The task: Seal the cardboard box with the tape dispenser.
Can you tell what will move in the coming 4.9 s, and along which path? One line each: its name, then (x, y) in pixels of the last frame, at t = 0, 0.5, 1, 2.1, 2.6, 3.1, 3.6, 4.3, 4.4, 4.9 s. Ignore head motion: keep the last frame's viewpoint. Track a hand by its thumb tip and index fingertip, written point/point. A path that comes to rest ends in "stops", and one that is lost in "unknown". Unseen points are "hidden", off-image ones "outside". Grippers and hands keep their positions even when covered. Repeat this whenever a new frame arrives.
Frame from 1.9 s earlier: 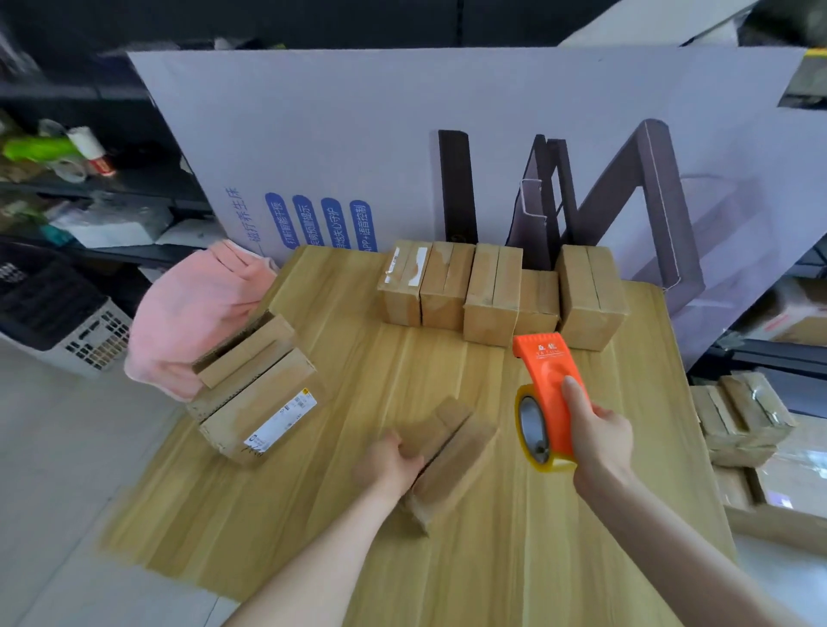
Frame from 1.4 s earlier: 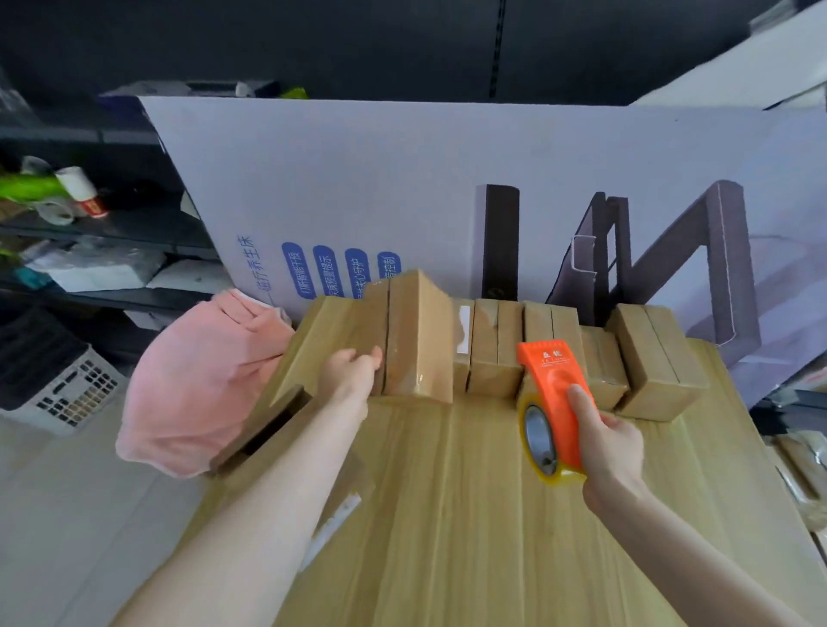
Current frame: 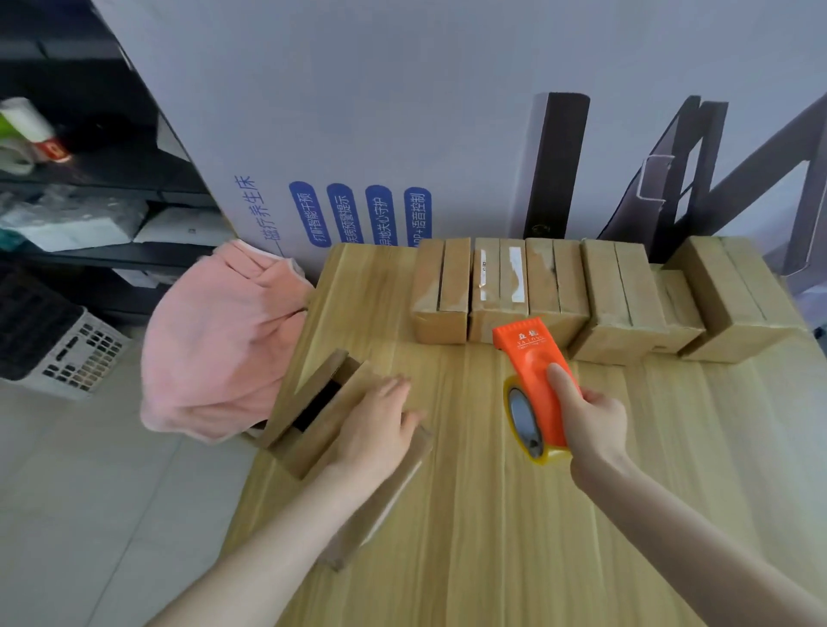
orange tape dispenser: (535, 388) (598, 438) outside outside outside (761, 578) (751, 574) (755, 572) (758, 573) (796, 583)
cardboard box with white shipping label: (375, 489) (431, 482) (587, 545) (606, 565) (606, 565) (606, 565) (606, 565) (610, 562) stops
left hand: (421, 402)/(407, 366) (520, 484)/(497, 425) (709, 616)/(719, 547) (616, 455)/(629, 470) (489, 525)/(491, 539) (495, 526)/(495, 541) (492, 517)/(471, 522) (638, 505)/(610, 496) (638, 504)/(608, 509) (643, 506)/(609, 511)
right hand: (553, 364)/(547, 402) (621, 411)/(617, 455) outside outside (819, 605)/outside (736, 555)/(780, 559) (729, 544)/(774, 547) (743, 553)/(776, 565) (749, 556)/(778, 571) (780, 567)/(810, 578)

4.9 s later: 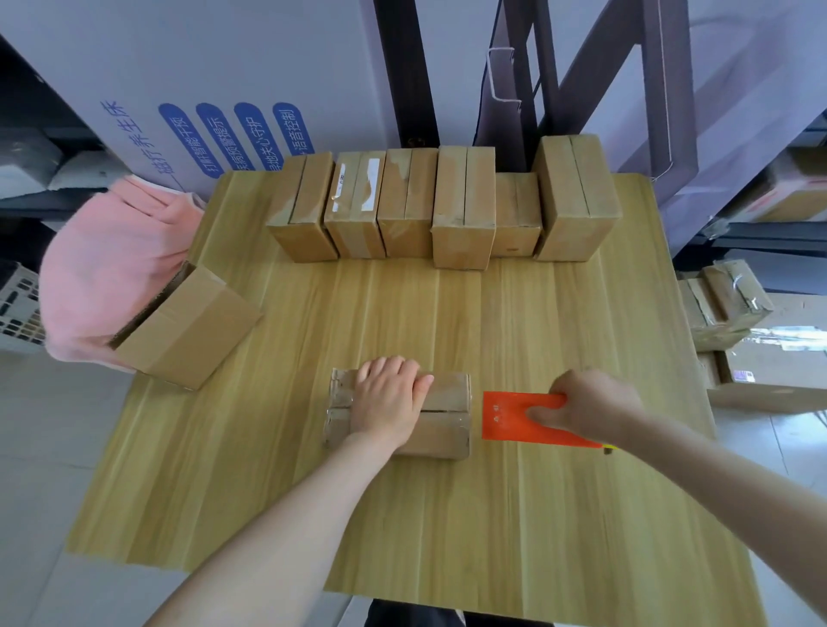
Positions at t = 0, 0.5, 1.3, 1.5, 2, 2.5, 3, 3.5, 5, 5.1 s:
orange tape dispenser: (540, 420) (518, 424) (484, 337) (473, 343) (494, 394) (552, 464) (511, 437) (502, 395) (487, 398) (494, 397)
cardboard box with white shipping label: (398, 414) (397, 417) (368, 450) (368, 450) (368, 450) (368, 450) (392, 436) (407, 452) (459, 440) (460, 440)
left hand: (427, 371)/(415, 382) (456, 402)/(425, 372) (385, 249)/(414, 272) (389, 275)/(407, 284) (347, 265)/(358, 265) (379, 328)/(380, 336) (405, 352)/(387, 337) (401, 371)/(387, 369) (419, 373)/(424, 384) (423, 370)/(425, 380)
right hand: (526, 409)/(555, 417) (496, 394)/(523, 407) (511, 333)/(507, 344) (497, 343)/(493, 347) (513, 397)/(527, 414) (555, 443)/(580, 473) (515, 415)/(539, 441) (503, 371)/(523, 390) (504, 377)/(508, 414) (510, 376)/(513, 417)

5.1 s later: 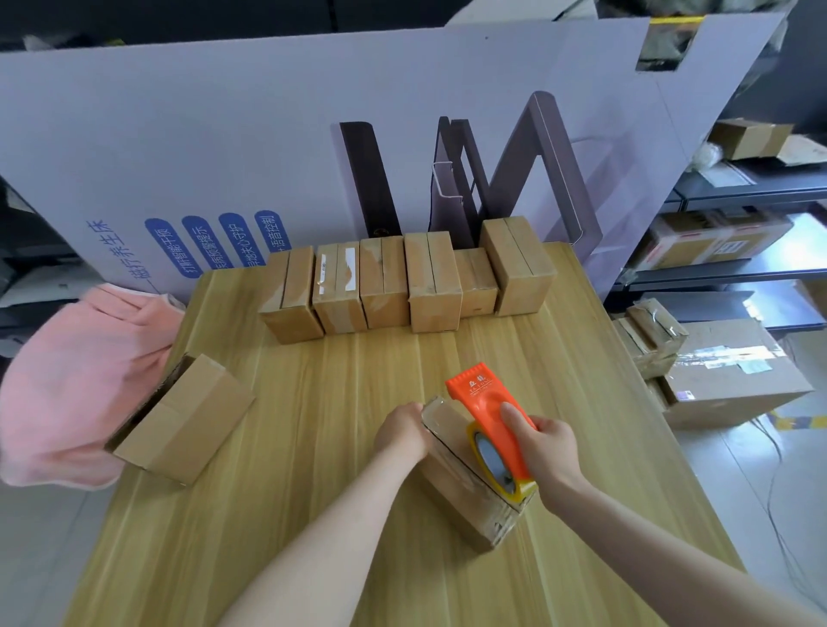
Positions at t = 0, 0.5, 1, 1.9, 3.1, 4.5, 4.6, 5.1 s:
orange tape dispenser: (494, 428) (493, 428) (496, 430) (530, 392) outside (652, 225) (633, 296) (560, 405)
cardboard box with white shipping label: (470, 476) (466, 475) (462, 473) (471, 483) (428, 447) stops
left hand: (425, 419)/(428, 428) (425, 417)/(425, 387) (408, 431)/(375, 425) (454, 432)/(477, 399) outside (349, 135)/(352, 126) (371, 201)/(373, 195) (408, 356)/(410, 358)
right hand: (503, 406)/(512, 444) (506, 406)/(510, 441) (506, 402)/(511, 435) (543, 365)/(544, 403) outside/(777, 10) (656, 220)/(679, 226) (636, 289)/(658, 301) (556, 391)/(583, 413)

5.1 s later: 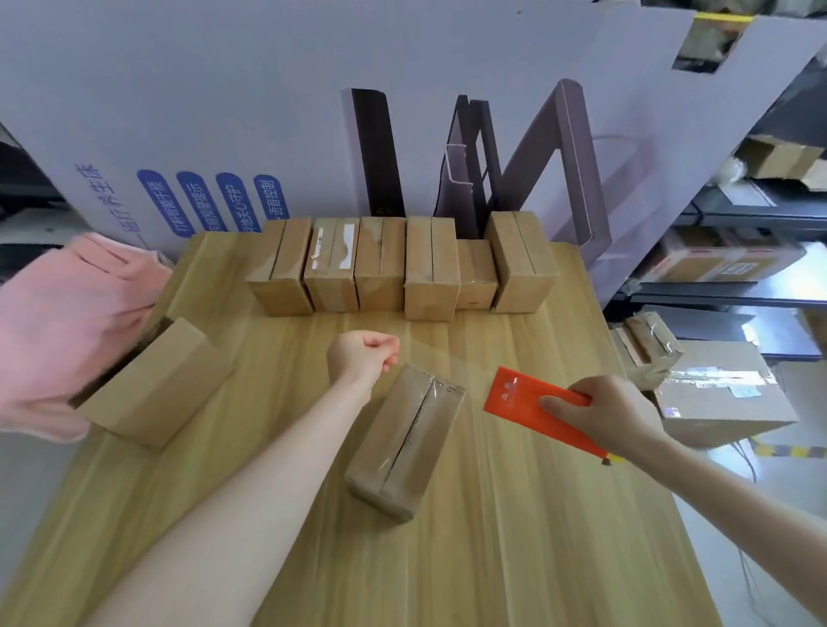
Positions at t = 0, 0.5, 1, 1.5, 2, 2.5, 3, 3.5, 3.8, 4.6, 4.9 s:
orange tape dispenser: (547, 414) (522, 410) (513, 407) (501, 390) (505, 400) (512, 415) (510, 415) (511, 415) (511, 415) (486, 387) (512, 367)
cardboard box with white shipping label: (406, 441) (406, 441) (411, 439) (417, 441) (439, 445) (465, 448) (462, 453) (459, 448) (456, 448) (457, 456) (472, 455)
left hand: (396, 344)/(397, 346) (391, 358)/(394, 360) (381, 357)/(356, 361) (404, 373)/(390, 370) (395, 389)/(388, 390) (412, 401)/(412, 376) (435, 396)/(445, 377) (414, 396)/(403, 383) (405, 401)/(367, 407) (394, 444)/(385, 449) (438, 416)/(412, 408)
right hand: (544, 398)/(570, 424) (513, 391)/(538, 410) (502, 383)/(527, 401) (497, 369)/(522, 384) (502, 373)/(524, 398) (524, 381)/(527, 418) (521, 379)/(524, 414) (522, 379)/(525, 414) (522, 379)/(528, 415) (496, 356)/(501, 391) (525, 340)/(525, 372)

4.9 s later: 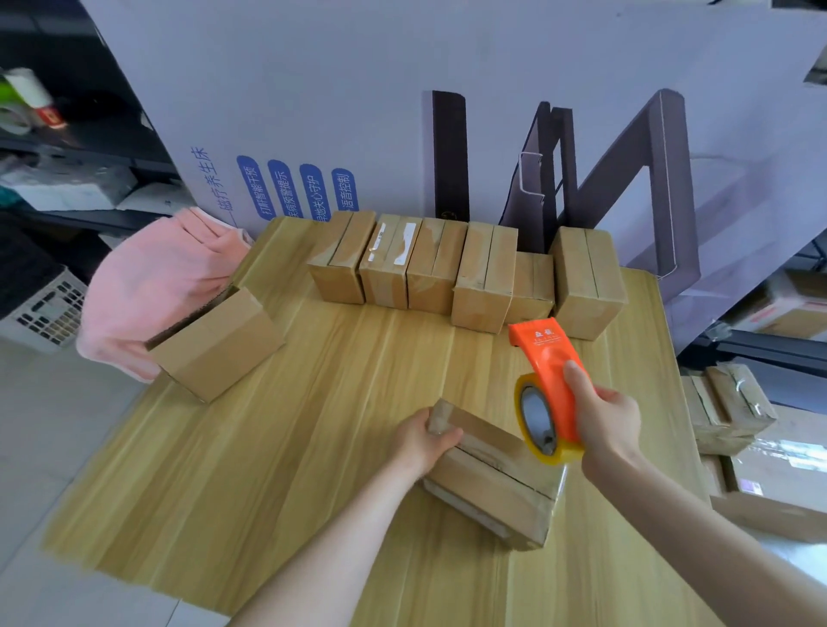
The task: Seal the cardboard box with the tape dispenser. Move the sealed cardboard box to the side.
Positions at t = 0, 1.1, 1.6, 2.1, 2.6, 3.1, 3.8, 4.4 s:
orange tape dispenser: (548, 389) (448, 357) (344, 345) (374, 375) (470, 400) (444, 382) (433, 408) (445, 449)
cardboard box with white shipping label: (492, 474) (361, 307) stops
small plain cardboard box: (215, 343) (215, 343) (224, 337) (321, 416) (389, 451) stops
left hand: (463, 426)/(439, 413) (335, 270)/(307, 260) (231, 321)/(208, 301) (329, 430)/(332, 390) (410, 346)/(416, 334) (406, 305)/(407, 321) (298, 312)/(298, 303) (308, 387)/(300, 387)
right hand: (567, 362)/(562, 398) (466, 330)/(455, 364) (360, 317)/(354, 352) (389, 345)/(385, 379) (487, 378)/(486, 423) (454, 371)/(459, 393) (433, 393)/(450, 418) (430, 425)/(461, 440)

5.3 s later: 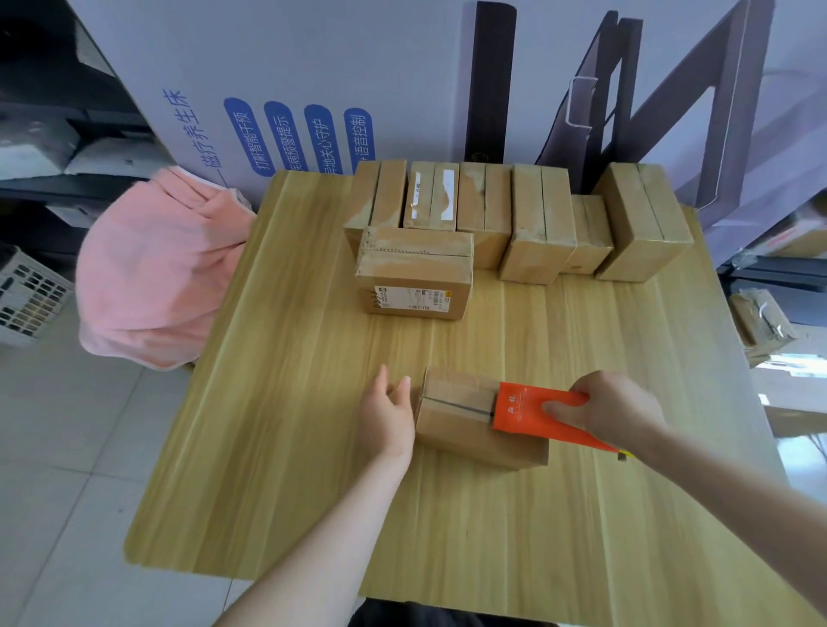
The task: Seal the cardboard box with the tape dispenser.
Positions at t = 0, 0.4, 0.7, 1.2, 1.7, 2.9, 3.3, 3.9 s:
orange tape dispenser: (553, 416) (553, 418) (556, 418) (634, 449) (608, 434) (655, 372) (638, 379) (658, 441)
left hand: (405, 377)/(383, 368) (464, 378)/(466, 364) (476, 372)/(472, 388) (477, 373)/(470, 386) (508, 388)/(472, 384) (608, 295)/(598, 311) (500, 291)/(520, 282) (488, 316)/(490, 314)
right hand: (545, 404)/(574, 416) (545, 404)/(573, 416) (550, 403)/(577, 418) (631, 441)/(655, 457) (588, 408)/(620, 415) (679, 367)/(683, 390) (663, 378)/(667, 396) (670, 426)/(679, 450)

